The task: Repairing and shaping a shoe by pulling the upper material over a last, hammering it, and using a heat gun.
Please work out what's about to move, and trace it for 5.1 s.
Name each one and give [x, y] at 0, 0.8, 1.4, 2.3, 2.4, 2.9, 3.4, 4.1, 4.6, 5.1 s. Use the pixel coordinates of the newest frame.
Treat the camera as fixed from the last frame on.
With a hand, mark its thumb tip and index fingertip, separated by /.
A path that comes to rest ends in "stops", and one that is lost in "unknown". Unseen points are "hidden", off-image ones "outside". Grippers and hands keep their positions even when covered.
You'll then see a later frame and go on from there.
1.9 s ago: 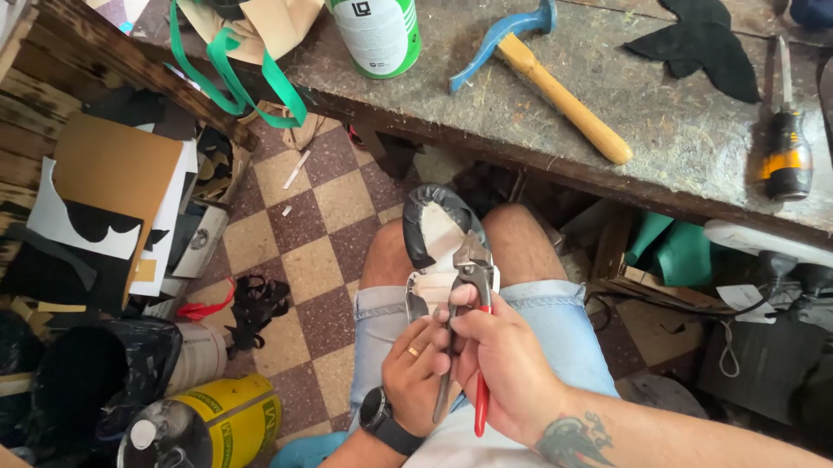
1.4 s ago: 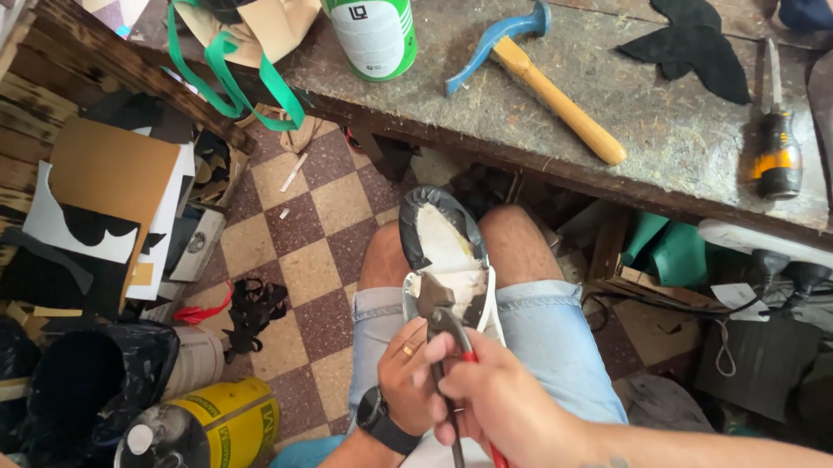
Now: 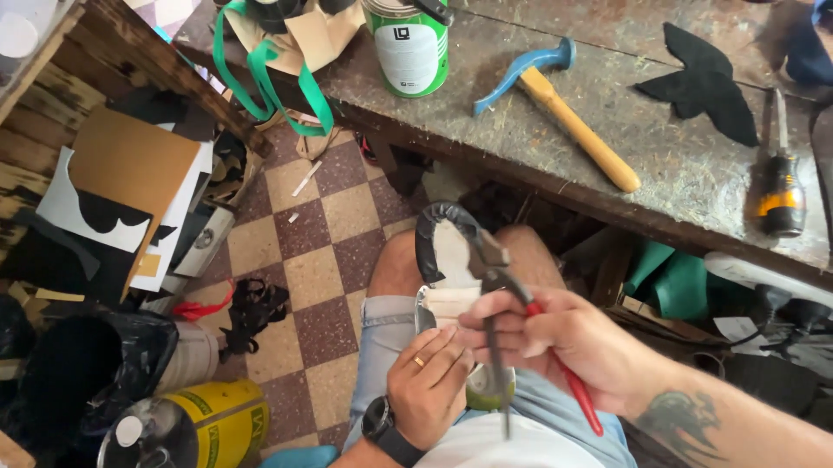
black sneaker on a blue last, with yellow tongue tag: [452, 289] [456, 294] [463, 307] [472, 309] [473, 307] [489, 300] [482, 294] [494, 289] [495, 291] [489, 298]
red-handled lasting pliers: [510, 312] [497, 315] [550, 214] [485, 220] [485, 208] [675, 119] [684, 141] stops
blue-headed hammer with wooden handle: [562, 112] [562, 112] [562, 112] [562, 112] [562, 112] [562, 112] [570, 178] [589, 264] [574, 281] [566, 218]
left hand: [460, 361]/[472, 358] [476, 361]/[483, 358] [479, 359]/[481, 361] [476, 369]/[489, 362] [475, 368]/[492, 361] [497, 355]/[510, 354] [492, 340]/[498, 343] [495, 335]/[509, 336] [504, 342]/[517, 337] [496, 343]/[507, 347]
right hand: [528, 358]/[473, 321] [495, 336]/[480, 312] [528, 234]/[506, 218] [460, 225]/[485, 244] [467, 227]/[493, 237] [668, 147]/[685, 124] [585, 211]/[587, 217] [596, 286]/[621, 309] [559, 285]/[556, 276] [575, 248]/[584, 271]

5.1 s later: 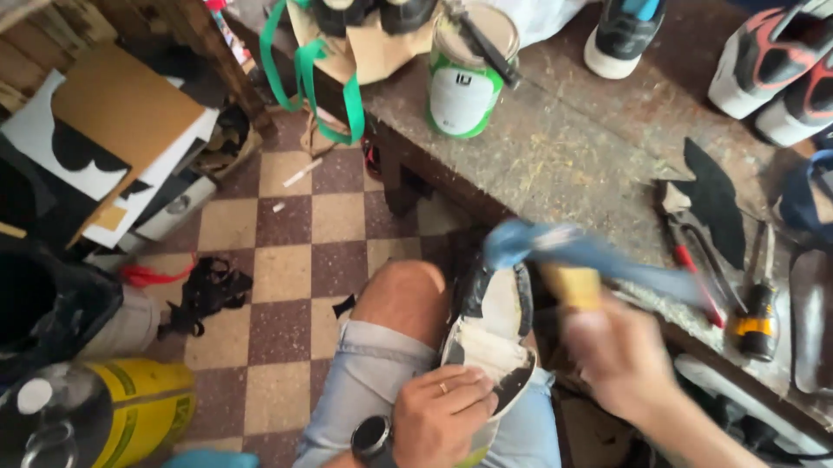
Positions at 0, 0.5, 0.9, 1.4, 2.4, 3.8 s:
black sneaker on a blue last, with yellow tongue tag: [489, 348] [479, 353] [446, 360] [412, 429] [468, 364] [443, 343]
blue-headed hammer with wooden handle: [579, 289] [553, 286] [582, 296] [393, 308] [553, 287] [509, 295]
left hand: [490, 396]/[497, 401] [481, 410]/[484, 420] [441, 413]/[444, 414] [390, 457]/[352, 395] [463, 309]/[490, 250] [410, 246]/[440, 248]
right hand: [577, 318]/[580, 341] [557, 308]/[554, 323] [568, 326]/[569, 345] [414, 368]/[354, 330] [516, 307]/[520, 268] [516, 321]/[503, 320]

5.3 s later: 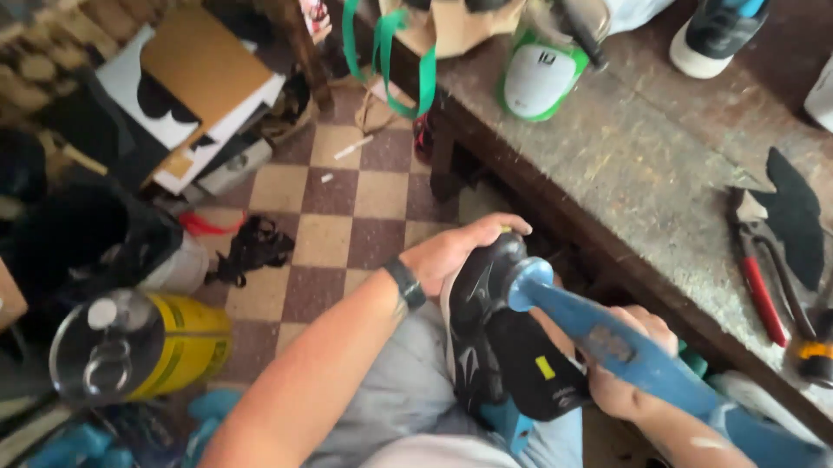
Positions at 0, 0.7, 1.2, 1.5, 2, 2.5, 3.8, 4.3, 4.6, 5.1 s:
black sneaker on a blue last, with yellow tongue tag: [495, 335] [493, 356] [500, 363] [495, 361] [446, 368] [443, 367] [452, 372] [450, 368] [447, 370] [460, 348]
blue-headed hammer with wooden handle: [618, 351] [573, 343] [504, 330] [521, 323] [559, 322] [484, 345] [496, 322] [494, 308] [486, 309] [693, 173]
left hand: [499, 240]/[526, 237] [521, 232]/[536, 242] [522, 236]/[537, 247] [529, 243]/[537, 251] [392, 304]/[417, 275] [394, 293]/[412, 279] [405, 326]/[429, 280] [421, 320]/[427, 271] [426, 309]/[431, 266] [450, 306]/[448, 257]
right hand: [578, 349]/[571, 337] [567, 350]/[579, 359] [522, 351]/[536, 320] [554, 354]/[560, 328] [567, 347]/[567, 389] [497, 369]/[485, 373] [510, 340]/[511, 385] [539, 351]/[531, 360] [523, 344]/[524, 350] [703, 201]/[705, 193]

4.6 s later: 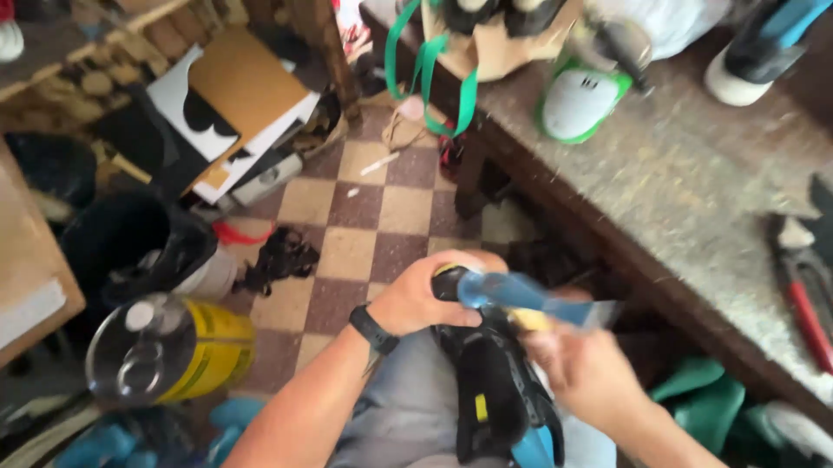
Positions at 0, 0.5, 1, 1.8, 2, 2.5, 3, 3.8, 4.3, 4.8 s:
black sneaker on a blue last, with yellow tongue tag: [495, 377] [510, 354] [542, 363] [562, 359] [572, 355] [592, 357] [600, 377] [599, 395] [592, 388] [595, 384]
blue-headed hammer with wooden handle: [531, 319] [749, 193] [766, 230] stops
left hand: [476, 315]/[480, 273] [502, 312]/[499, 264] [554, 326]/[549, 282] [593, 324]/[589, 281] [604, 321]/[596, 279] [601, 239]/[634, 271] [637, 261]/[650, 296] [649, 278]/[653, 311] [640, 278]/[645, 298] [621, 334]/[601, 302]
right hand: [568, 357]/[568, 363] [759, 222]/[760, 214] [558, 298]/[550, 252] [583, 291]/[580, 251] [584, 286]/[585, 253] [653, 271]/[623, 248] [601, 318]/[630, 253] [625, 349]/[634, 289] [595, 353]/[631, 274] [659, 279]/[623, 253]

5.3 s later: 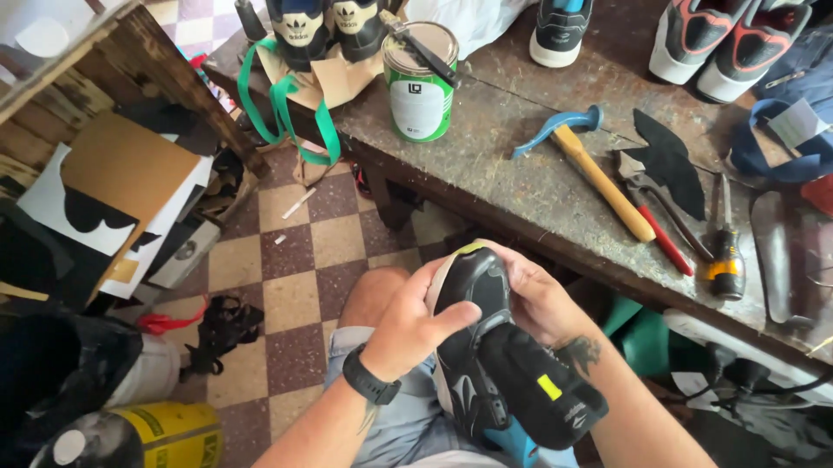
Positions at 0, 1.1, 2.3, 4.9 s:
black sneaker on a blue last, with yellow tongue tag: [488, 354] [396, 366] [537, 195] [371, 278]
left hand: [474, 303]/[464, 259] [320, 301]/[325, 270] [462, 231]/[468, 184] [251, 190]/[275, 152]
right hand: [512, 273]/[467, 248] [470, 324]/[429, 332] [620, 227]/[561, 230] [454, 334]/[462, 294]

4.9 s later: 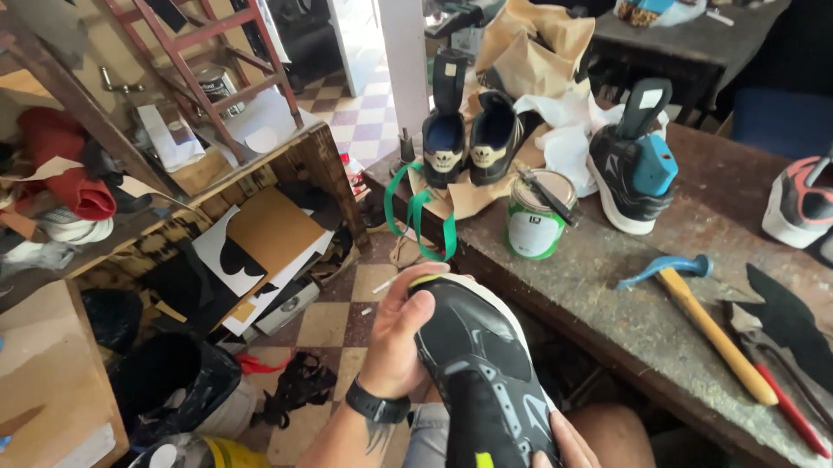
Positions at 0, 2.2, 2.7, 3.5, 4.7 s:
black sneaker on a blue last, with yellow tongue tag: [484, 377] [530, 449] outside outside outside
left hand: [429, 296]/[443, 271] [518, 352]/[525, 327] [598, 364]/[619, 363] [624, 381]/[640, 375] [609, 378]/[638, 374]
right hand: [543, 449]/[554, 411] outside [595, 456]/[575, 348] outside/[597, 363] [639, 443]/[708, 313]

